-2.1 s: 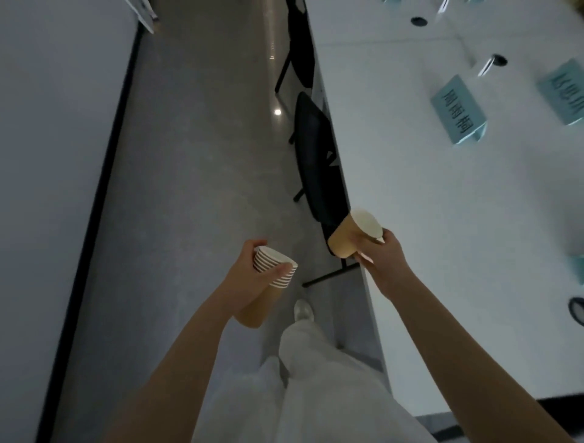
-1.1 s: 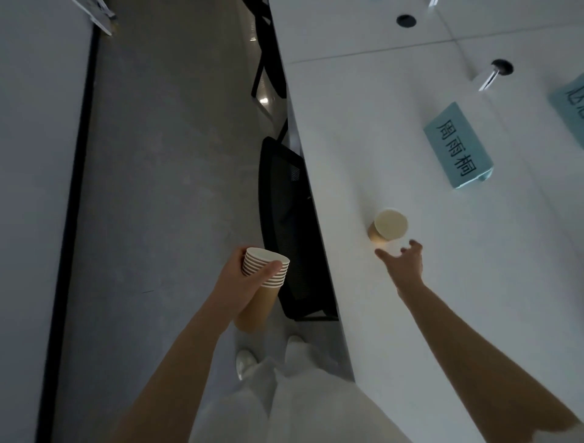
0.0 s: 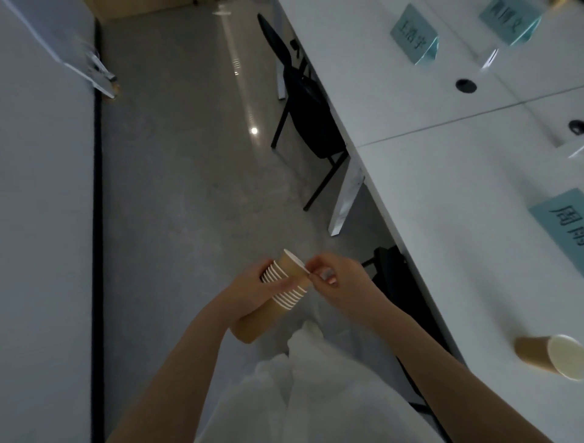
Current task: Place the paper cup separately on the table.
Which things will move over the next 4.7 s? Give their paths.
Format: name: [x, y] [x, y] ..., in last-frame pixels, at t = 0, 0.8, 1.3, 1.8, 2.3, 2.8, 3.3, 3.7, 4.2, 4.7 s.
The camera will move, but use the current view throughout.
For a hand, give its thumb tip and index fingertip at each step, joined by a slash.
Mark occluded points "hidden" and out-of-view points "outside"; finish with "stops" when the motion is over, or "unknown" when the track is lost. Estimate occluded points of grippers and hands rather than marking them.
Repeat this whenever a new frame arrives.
stack of brown paper cups: [267, 305] [263, 127] [238, 61] [260, 24] outside outside outside outside outside outside
brown paper cup: [292, 266] [289, 110] [328, 69] [360, 48] [367, 54] [367, 54] [367, 54] hidden hidden hidden
left hand: [298, 282]/[289, 272] [282, 107]/[276, 111] [254, 55]/[253, 53] [276, 13]/[274, 22] outside outside outside outside outside outside
right hand: [309, 275]/[304, 272] [289, 101]/[294, 110] [319, 60]/[338, 65] [349, 40]/[369, 43] [351, 58]/[377, 64] outside outside outside outside outside

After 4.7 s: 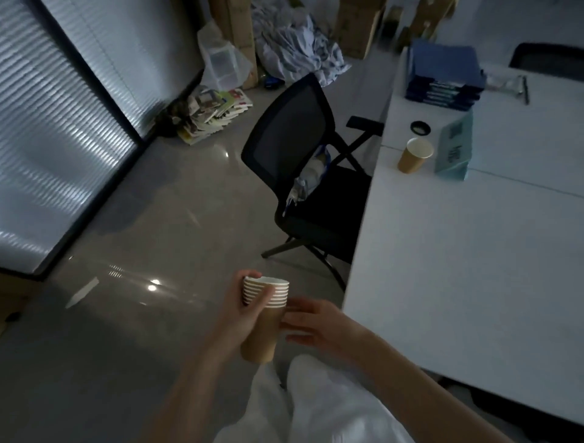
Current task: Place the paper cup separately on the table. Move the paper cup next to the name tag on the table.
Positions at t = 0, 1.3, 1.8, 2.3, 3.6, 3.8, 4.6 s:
stack of brown paper cups: [264, 317] [337, 175] [326, 199] stops
brown paper cup: [415, 155] [415, 155] [415, 155] [415, 155] [416, 155] [417, 157] [462, 184]
left hand: [276, 288]/[262, 280] [342, 173]/[336, 172] [330, 199]/[319, 198] [324, 201]/[319, 202] [400, 223]/[384, 202] [400, 223]/[384, 202] [405, 223]/[388, 200]
right hand: [282, 321]/[276, 307] [335, 187]/[349, 188] [335, 203]/[335, 204] [339, 192]/[339, 195] [403, 166]/[422, 157] [409, 162]/[425, 157] [444, 193]/[472, 190]

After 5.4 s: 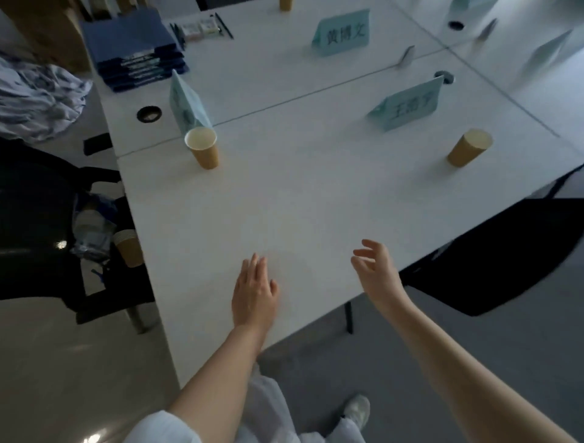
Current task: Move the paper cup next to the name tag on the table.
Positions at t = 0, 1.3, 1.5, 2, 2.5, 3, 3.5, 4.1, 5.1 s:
brown paper cup: [469, 148] [469, 148] [469, 148] [470, 142] [467, 89] [453, 87] [454, 89] [454, 89] hidden
left hand: [270, 289]/[262, 267] [445, 199]/[431, 180] [452, 192]/[433, 175] [452, 178]/[431, 168] [451, 159]/[423, 156] [450, 160]/[423, 155] [458, 166]/[436, 157] outside outside
right hand: [355, 256]/[362, 240] [498, 169]/[506, 153] [481, 165]/[487, 142] [475, 152]/[472, 136] [465, 97]/[467, 90] [454, 107]/[456, 90] [529, 141]/[525, 128] outside outside

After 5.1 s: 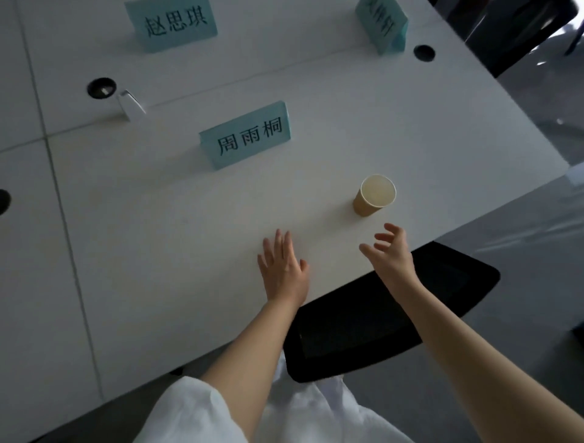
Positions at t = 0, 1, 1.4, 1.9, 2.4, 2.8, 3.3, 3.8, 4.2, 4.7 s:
brown paper cup: [374, 195] [365, 172] [326, 119] [303, 108] [303, 115] stops
left hand: [300, 261]/[286, 235] [312, 217]/[286, 209] [307, 197]/[280, 188] [306, 198]/[279, 189] [307, 206]/[283, 196] [415, 214]/[400, 200] outside outside outside outside
right hand: [361, 244]/[383, 224] [360, 190]/[366, 166] [320, 134]/[329, 116] [299, 124]/[309, 108] [380, 176]/[379, 158] [496, 188]/[490, 174] outside outside outside outside

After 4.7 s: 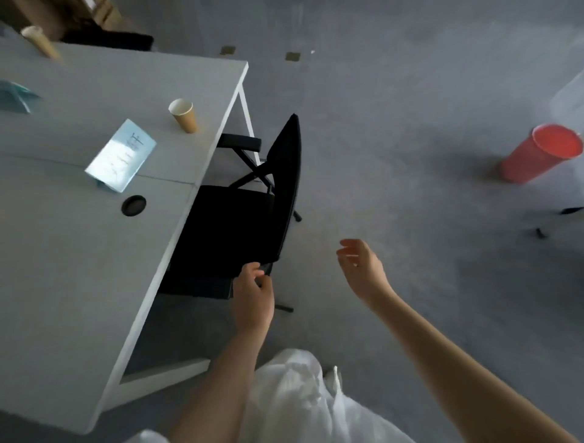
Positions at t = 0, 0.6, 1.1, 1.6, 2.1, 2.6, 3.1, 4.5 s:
brown paper cup: [183, 115] [183, 115] [183, 115] [183, 115] [183, 115] [156, 107] [139, 109] [159, 45]
left hand: [261, 274]/[259, 265] [259, 171]/[252, 169] [260, 140]/[252, 142] [233, 129]/[224, 132] [182, 146]/[164, 149] [187, 150]/[165, 156] [189, 149]/[165, 156] [234, 41]/[229, 45]
right hand: [343, 256]/[341, 244] [319, 135]/[314, 130] [292, 96]/[285, 94] [245, 88]/[239, 85] [189, 114]/[178, 97] [159, 119]/[150, 102] [147, 126]/[135, 107] [242, 5]/[238, 9]

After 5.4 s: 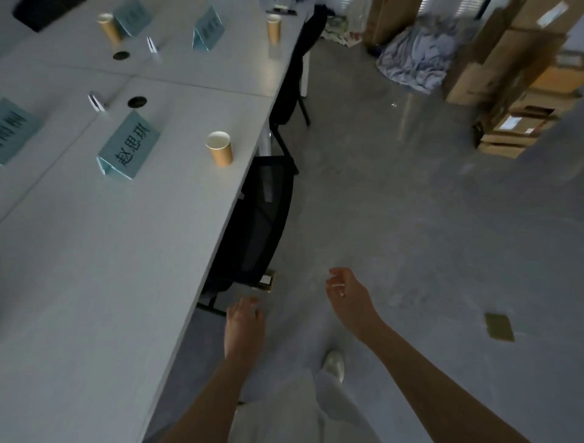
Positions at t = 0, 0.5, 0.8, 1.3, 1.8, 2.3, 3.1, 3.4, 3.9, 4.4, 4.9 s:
brown paper cup: [220, 148] [220, 148] [220, 148] [220, 148] [207, 127] [161, 112] [152, 119] stops
left hand: [256, 310]/[257, 300] [272, 223]/[266, 217] [241, 189]/[231, 186] [232, 171]/[209, 167] [215, 156]/[190, 151] [204, 147]/[181, 152] [203, 149]/[183, 154] [244, 107]/[224, 106] [310, 59]/[297, 59] [284, 45]/[272, 46] [269, 53]/[252, 52]
right hand: [330, 285]/[329, 273] [320, 197]/[318, 190] [271, 158]/[271, 146] [221, 151]/[217, 128] [208, 129]/[204, 112] [166, 112]/[159, 101] [231, 105]/[222, 98] [276, 83]/[270, 81] [319, 39]/[314, 37] [295, 19]/[291, 10] [272, 27]/[267, 16]

